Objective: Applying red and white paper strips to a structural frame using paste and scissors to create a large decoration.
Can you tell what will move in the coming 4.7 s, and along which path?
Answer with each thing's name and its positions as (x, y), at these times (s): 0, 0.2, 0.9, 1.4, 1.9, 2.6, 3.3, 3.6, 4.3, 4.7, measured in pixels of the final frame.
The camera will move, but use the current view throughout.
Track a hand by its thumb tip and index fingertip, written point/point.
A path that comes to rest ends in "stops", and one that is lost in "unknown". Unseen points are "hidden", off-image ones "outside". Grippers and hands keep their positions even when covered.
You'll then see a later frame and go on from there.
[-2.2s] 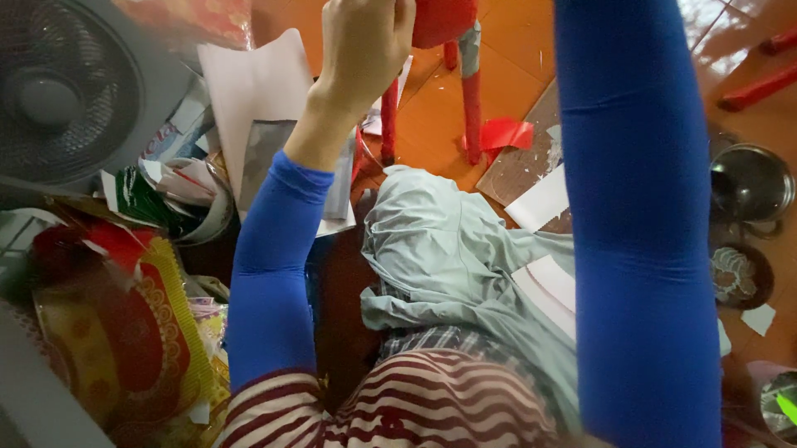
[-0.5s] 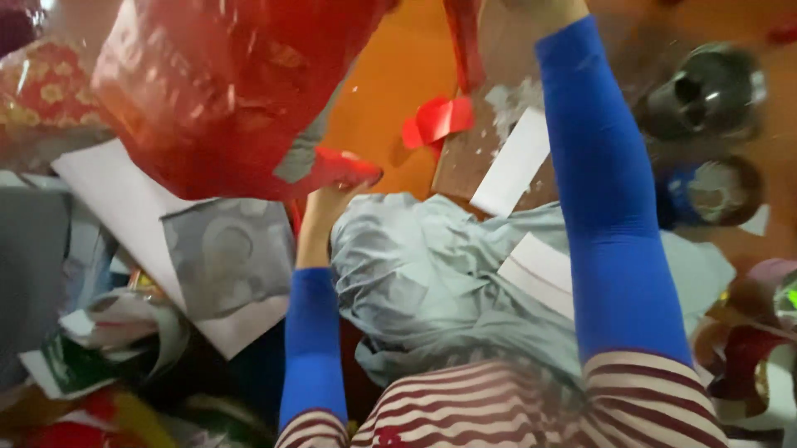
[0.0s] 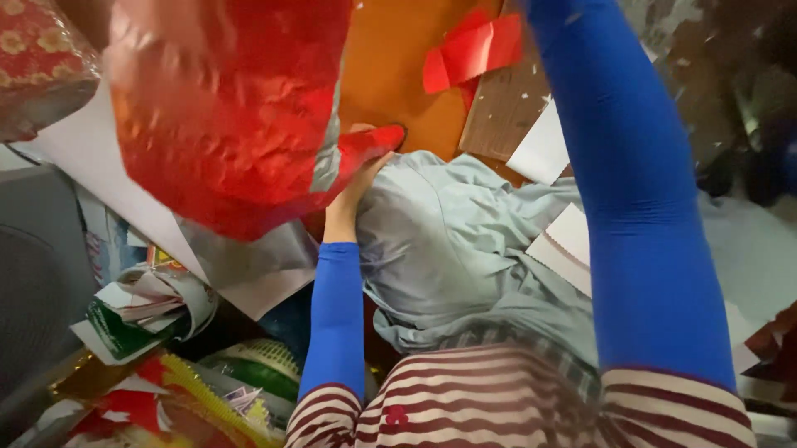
red paper horse on a bamboo frame: (230, 106) (215, 116) (214, 78) stops
long red-and-white paper strip: (543, 147) (543, 147) (543, 147) (569, 97) (557, 105) (551, 114) (523, 110) (528, 95) (522, 110) (532, 105)
paste brush: hidden hidden hidden hidden hidden (789, 67) (547, 59) (511, 167) (528, 183) (554, 75)
left hand: (386, 157)/(380, 138) (390, 158)/(372, 141) (503, 141)/(486, 121) (498, 138)/(488, 134) (489, 133)/(488, 122) (505, 134)/(508, 127) (496, 135)/(501, 137) (495, 124)/(502, 127) (487, 127)/(494, 125) (490, 131)/(497, 130)

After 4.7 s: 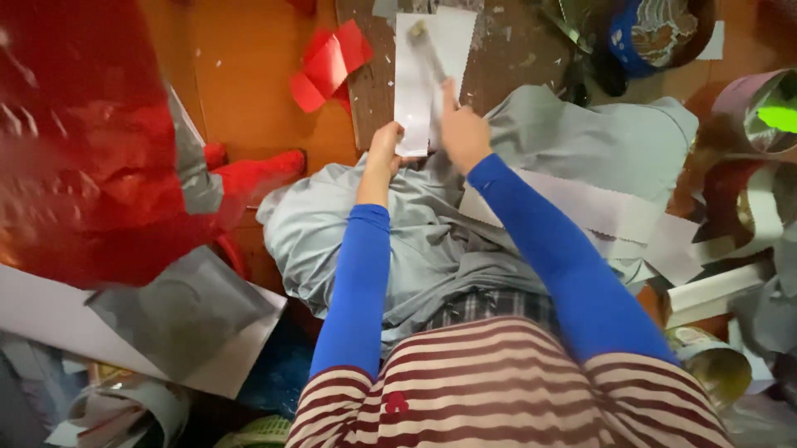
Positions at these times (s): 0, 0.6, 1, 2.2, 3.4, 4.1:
long red-and-white paper strip: (415, 87) (416, 92) (416, 104) (177, 247) outside outside
left hand: (401, 128)/(407, 126) (403, 133)/(408, 134) (404, 140)/(411, 143) (101, 276)/(114, 262) outside outside
right hand: (452, 117)/(453, 79) (447, 82)/(445, 50) (508, 61)/(523, 23) (211, 52)/(202, 64) outside outside

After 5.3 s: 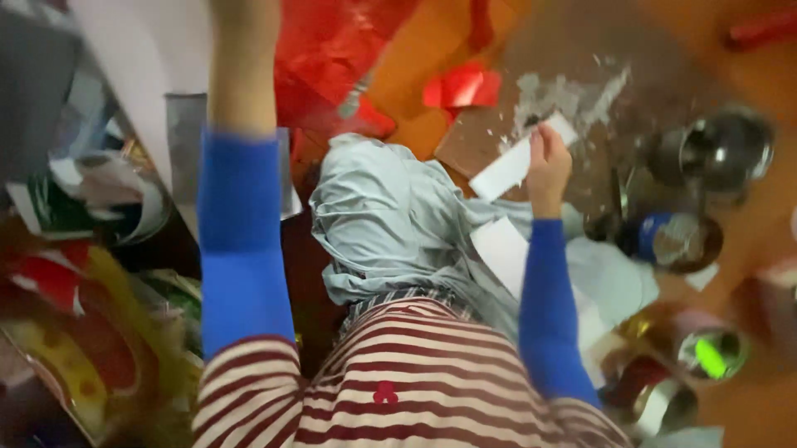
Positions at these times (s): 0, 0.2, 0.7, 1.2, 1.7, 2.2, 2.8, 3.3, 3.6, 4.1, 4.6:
short red-and-white paper strip: (462, 88) (462, 88) (462, 88) (456, 101) (467, 101) (461, 102) (480, 116) (494, 132) (460, 164) (443, 179) (433, 181)
paste brush: hidden (698, 210) (698, 210) (698, 210) (698, 210) (698, 210) (712, 215) (722, 219) (694, 187) (679, 179) (675, 178)
left hand: (332, 9)/(370, 2) (417, 134)/(429, 127) (456, 144)/(456, 129) (465, 141)/(460, 121) (457, 124)/(461, 116) (453, 129)/(448, 118) (434, 129)/(428, 120) (440, 138)/(444, 132) (424, 172)/(425, 163) (415, 180)/(417, 170) (410, 180)/(412, 174)
right hand: (536, 135)/(542, 121) (565, 219)/(567, 212) (619, 287)/(614, 285) (614, 280)/(611, 278) (622, 281)/(612, 274) (617, 304)/(610, 302) (671, 197)/(692, 195) (695, 221)/(696, 224) (668, 192)/(675, 193) (668, 192)/(686, 185) (657, 194)/(672, 190)

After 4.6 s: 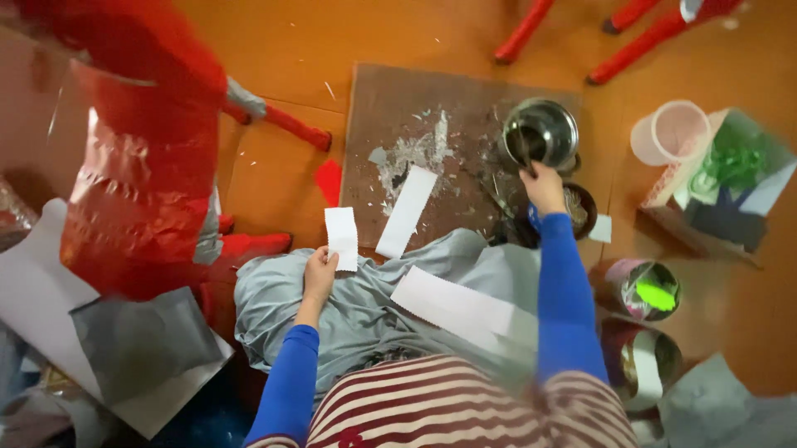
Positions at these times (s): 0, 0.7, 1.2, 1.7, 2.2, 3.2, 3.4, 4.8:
short red-and-white paper strip: (341, 238) (344, 252) (354, 251) (356, 253) (358, 253) (367, 249) (405, 230) (385, 240)
paste brush: (526, 152) (530, 174) (538, 204) (540, 204) (539, 204) (539, 188) (541, 190) (546, 186)
left hand: (337, 252)/(338, 247) (339, 261)/(339, 258) (350, 258)/(345, 253) (351, 259)/(347, 254) (352, 259)/(348, 254) (362, 252)/(360, 247) (399, 234)/(397, 230) (380, 252)/(380, 243)
right hand: (522, 169)/(531, 161) (532, 183)/(532, 173) (543, 233)/(541, 228) (548, 230)/(549, 226) (545, 231)/(548, 223) (543, 217)/(544, 214) (544, 218)/(545, 215) (550, 217)/(548, 218)

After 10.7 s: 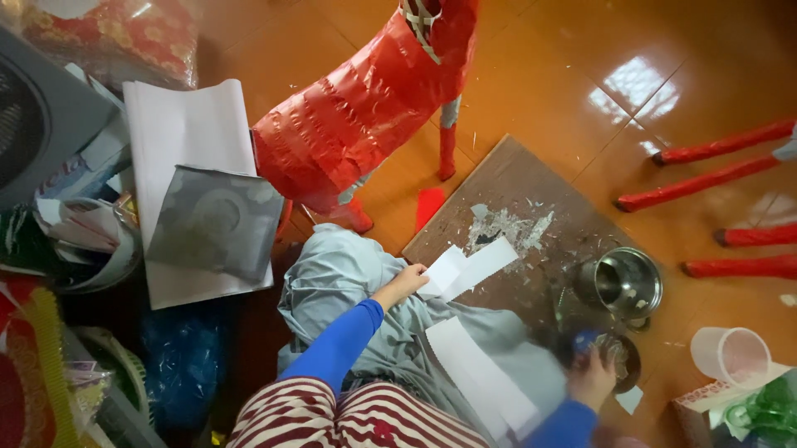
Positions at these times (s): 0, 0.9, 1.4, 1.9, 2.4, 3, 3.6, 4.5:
short red-and-white paper strip: (443, 271) (446, 271) (446, 272) (444, 271) (442, 271) (454, 271) (462, 272) (468, 267)
paste brush: (620, 327) (624, 324) (619, 327) (620, 319) (615, 303) (596, 326) (546, 320) (471, 311)
left hand: (431, 278)/(434, 273) (434, 277)/(437, 274) (433, 278)/(435, 274) (436, 285)/(433, 280) (432, 278)/(432, 270) (454, 275)/(463, 260) (456, 276)/(462, 272) (451, 283)/(455, 283)
right hand: (588, 352)/(592, 341) (590, 348)/(594, 344) (594, 350)/(595, 346) (606, 342)/(604, 338) (611, 312)/(614, 308) (586, 354)/(583, 357) (518, 344)/(520, 338) (473, 358)/(480, 332)

